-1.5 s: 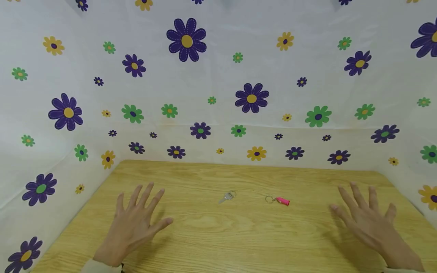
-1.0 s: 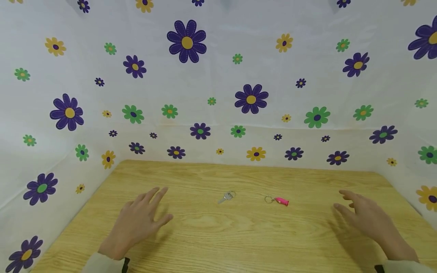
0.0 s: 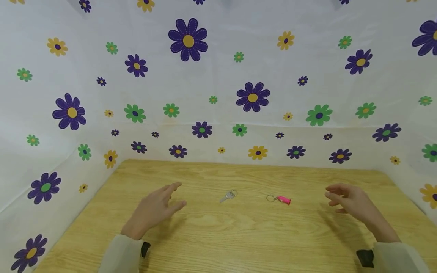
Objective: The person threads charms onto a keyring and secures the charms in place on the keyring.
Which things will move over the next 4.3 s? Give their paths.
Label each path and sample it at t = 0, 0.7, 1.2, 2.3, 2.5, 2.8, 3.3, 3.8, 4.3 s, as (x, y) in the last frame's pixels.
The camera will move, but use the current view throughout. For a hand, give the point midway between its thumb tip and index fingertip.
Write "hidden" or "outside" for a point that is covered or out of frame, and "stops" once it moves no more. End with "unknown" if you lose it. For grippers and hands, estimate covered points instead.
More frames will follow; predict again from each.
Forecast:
left hand: (186, 190) (191, 187) (196, 183) (210, 182) (212, 181) (212, 181) (216, 181) (219, 180) (222, 180)
right hand: (324, 189) (315, 188) (310, 187) (296, 187) (293, 186) (292, 186) (289, 188) (286, 187) (281, 191)

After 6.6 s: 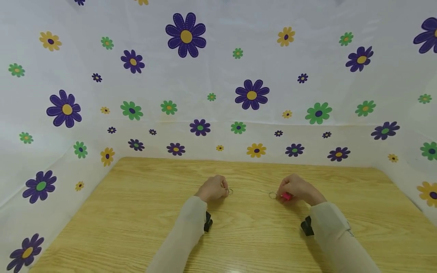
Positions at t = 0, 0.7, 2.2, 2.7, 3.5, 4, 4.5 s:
silver key with small ring: (227, 192) (223, 193) (228, 196) (231, 197) (234, 195) (237, 195) (238, 194)
pink charm with keyring: (285, 196) (287, 196) (284, 198) (280, 198) (276, 197) (272, 197) (268, 198)
left hand: (228, 191) (231, 190) (235, 190) (238, 190) (243, 189) stops
right hand: (278, 193) (276, 189) (272, 192) (268, 191) (264, 190) (261, 190) (256, 191)

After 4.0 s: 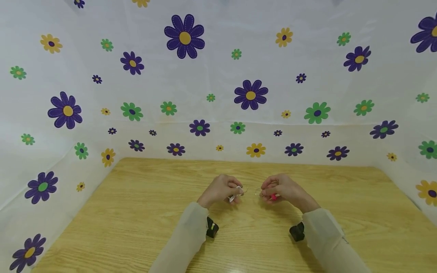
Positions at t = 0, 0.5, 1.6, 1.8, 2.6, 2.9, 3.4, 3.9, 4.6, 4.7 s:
silver key with small ring: (236, 194) (238, 194) (240, 197) (240, 197) (240, 199) (241, 203) (243, 201) (243, 195) (242, 193) (242, 192)
pink charm with keyring: (272, 196) (268, 197) (263, 198) (263, 198) (266, 200) (266, 202) (266, 201) (264, 196) stops
left hand: (244, 188) (245, 187) (248, 192) (248, 191) (246, 194) (246, 198) (246, 198) (247, 191) (245, 188) (245, 186)

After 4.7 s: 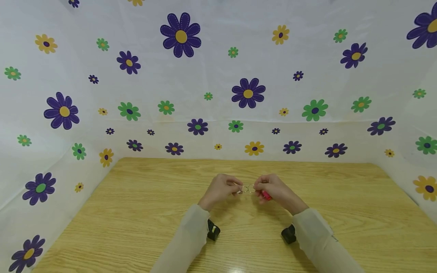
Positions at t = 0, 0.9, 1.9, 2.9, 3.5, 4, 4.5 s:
pink charm with keyring: (265, 194) (262, 192) (261, 194) (261, 194) (265, 194) (268, 192) (262, 186)

